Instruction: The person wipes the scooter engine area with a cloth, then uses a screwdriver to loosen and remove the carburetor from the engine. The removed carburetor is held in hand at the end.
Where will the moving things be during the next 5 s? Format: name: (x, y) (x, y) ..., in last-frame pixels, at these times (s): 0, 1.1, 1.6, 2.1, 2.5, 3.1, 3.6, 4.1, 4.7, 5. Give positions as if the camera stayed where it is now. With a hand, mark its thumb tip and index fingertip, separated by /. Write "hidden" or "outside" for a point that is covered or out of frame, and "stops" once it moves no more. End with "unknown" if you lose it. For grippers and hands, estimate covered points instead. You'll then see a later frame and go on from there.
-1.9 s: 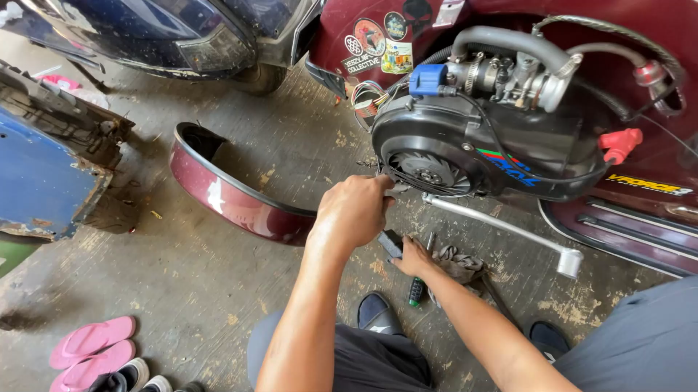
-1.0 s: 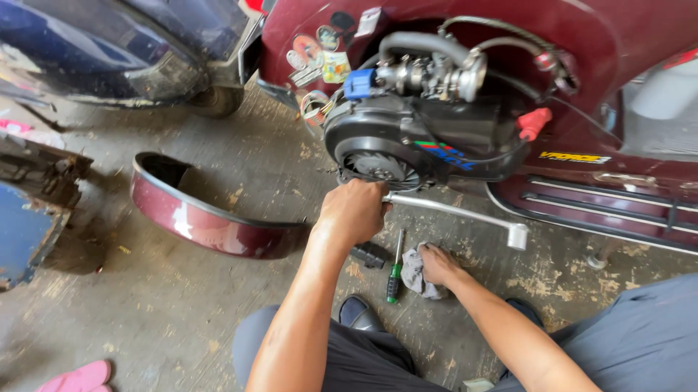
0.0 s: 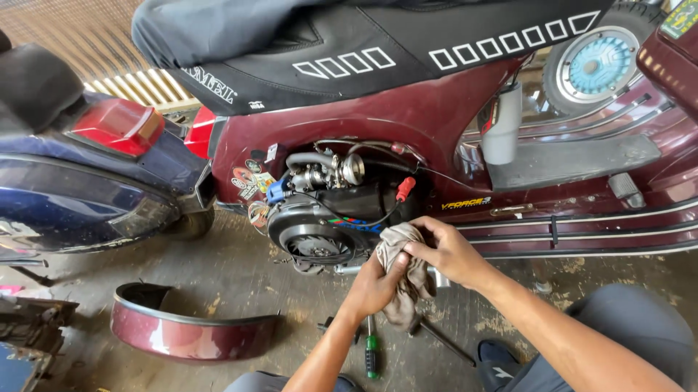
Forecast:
grey cloth rag: (405, 272) (349, 186) (312, 158) (302, 165) (352, 226) (336, 190) (326, 173) (299, 133) (320, 186) (338, 213)
left hand: (411, 257)/(400, 249) (352, 240)/(371, 251) (366, 243)/(374, 260) (347, 244)/(383, 245) (334, 237)/(334, 211) (337, 224)/(333, 212) (335, 226)/(332, 217) stops
right hand: (404, 248)/(400, 231) (426, 220)/(391, 237) (383, 292)/(378, 303) (375, 300)/(367, 266) (405, 276)/(397, 257) (394, 263)/(401, 230) (355, 248)/(362, 226) (323, 233)/(319, 201) (370, 246)/(382, 211) (383, 251)/(385, 227)

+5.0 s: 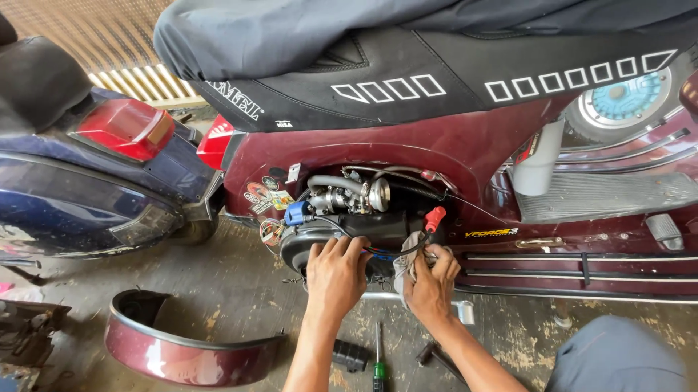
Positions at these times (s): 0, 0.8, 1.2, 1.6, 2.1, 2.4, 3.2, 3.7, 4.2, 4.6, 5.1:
grey cloth rag: (412, 264) (415, 279) (444, 296) (451, 243) (421, 231) (422, 235) (433, 240) (435, 238) (430, 239) stops
left hand: (365, 251)/(363, 242) (372, 260)/(365, 242) (364, 251)/(352, 239) (381, 247)/(369, 232) (390, 242)/(378, 231) (389, 236)/(377, 230) (404, 261)/(378, 232) (381, 246)/(380, 233) (379, 243)/(379, 232) (383, 249)/(377, 233) (381, 250)/(378, 234)
right hand: (408, 271)/(412, 246) (415, 285)/(421, 277) (452, 268)/(450, 262) (454, 224)/(464, 203) (422, 213)/(420, 195) (408, 223)/(408, 203) (404, 204)/(405, 207) (416, 212)/(412, 206) (409, 207)/(401, 205) (406, 202)/(424, 214) (422, 213)/(402, 199)

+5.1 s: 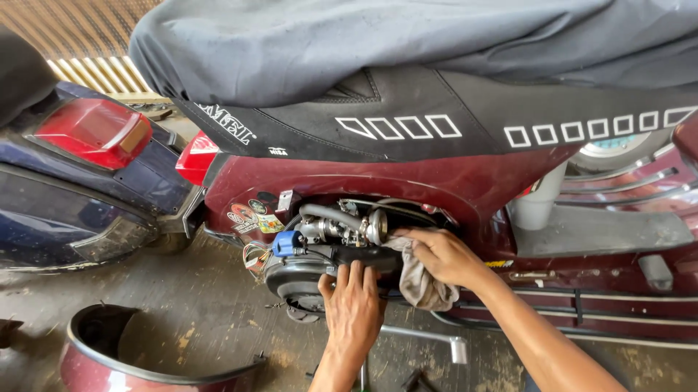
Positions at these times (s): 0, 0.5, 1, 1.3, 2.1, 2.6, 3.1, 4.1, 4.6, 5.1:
grey cloth rag: (423, 279) (484, 293) (428, 307) (428, 293) (442, 301) (448, 294) (451, 304) (454, 311) (458, 297) (460, 309)
left hand: (374, 290)/(372, 273) (377, 297)/(375, 272) (381, 294)/(377, 275) (384, 294)/(376, 278) (385, 298)/(377, 280) (384, 298)/(376, 281) (394, 298)/(385, 280) (400, 299)/(393, 282) stops
right hand: (418, 250)/(398, 234) (530, 291)/(511, 280) (432, 315)/(442, 287) (404, 302)/(410, 270) (453, 290)/(457, 266) (456, 261)/(457, 239) (471, 281)/(466, 257) (461, 273)/(468, 266) (480, 259)/(477, 249) (456, 277)/(459, 247)

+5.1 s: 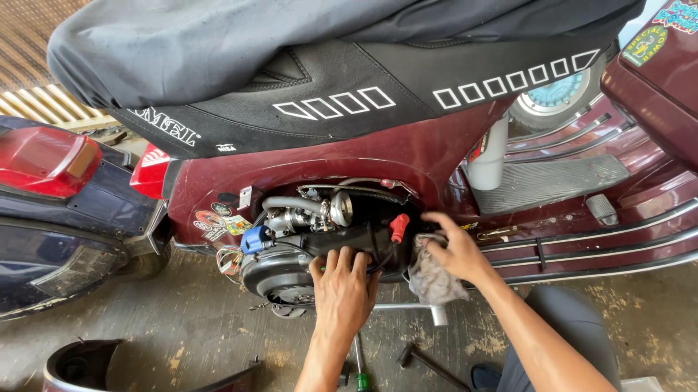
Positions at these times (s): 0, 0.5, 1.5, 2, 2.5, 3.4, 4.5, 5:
grey cloth rag: (434, 274) (447, 280) (443, 274) (445, 276) (448, 277) (442, 279) (443, 272) (437, 279)
right hand: (426, 245)/(425, 217) (426, 256)/(415, 207) (426, 245)/(407, 212) (431, 237)/(414, 204) (427, 236)/(404, 203) (428, 233)/(426, 230) (430, 223)/(427, 220) (409, 223)/(408, 212)

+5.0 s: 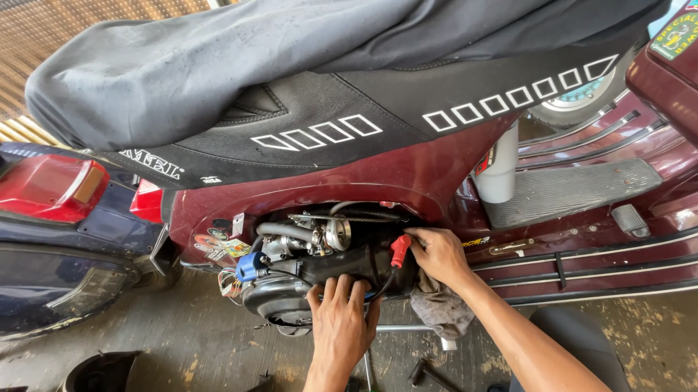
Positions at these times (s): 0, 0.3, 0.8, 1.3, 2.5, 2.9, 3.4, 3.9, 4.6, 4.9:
grey cloth rag: (441, 304) (442, 303) (440, 305) (439, 307) (387, 326) (381, 315) (429, 309) (445, 294) (444, 289) (442, 286)
left hand: (376, 299)/(362, 291) (377, 298)/(363, 289) (380, 299)/(367, 289) (378, 299)/(366, 292) (384, 323)/(396, 310) (374, 316)/(388, 310) (367, 294)/(372, 267) (383, 219)/(378, 199) (397, 215)/(381, 198) (389, 219)/(382, 198)
right hand: (410, 243)/(408, 231) (421, 244)/(419, 235) (419, 245)/(413, 234) (421, 246)/(415, 227) (394, 347)/(377, 308) (397, 341)/(379, 300) (425, 282)/(420, 272) (446, 264)/(433, 252) (440, 258)/(425, 239) (436, 257)/(422, 240)

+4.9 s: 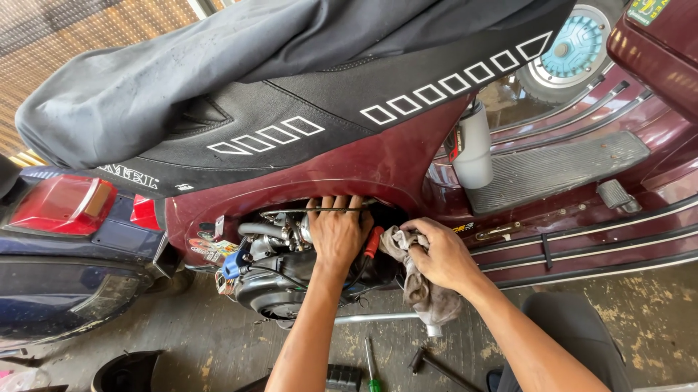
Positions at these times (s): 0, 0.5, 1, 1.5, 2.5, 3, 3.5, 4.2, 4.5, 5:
grey cloth rag: (421, 275) (418, 275) (409, 271) (410, 271) (416, 274) (397, 283) (365, 316) (375, 303) (369, 303) (373, 272)
left hand: (370, 214)/(361, 194) (371, 215)/(359, 199) (355, 212)/(352, 205) (345, 207)/(346, 206) (319, 243)/(309, 221) (380, 303)/(362, 280) (354, 311)/(349, 290) (323, 306)/(339, 314) (348, 332)/(346, 327) (381, 325)/(365, 322)
right hand: (415, 248)/(401, 232) (417, 244)/(399, 222) (412, 244)/(393, 222) (411, 245)/(394, 224) (417, 247)/(401, 226) (397, 265)/(392, 245) (360, 307)/(362, 299) (412, 247)/(397, 250) (393, 260)/(390, 246) (392, 261)/(373, 245)

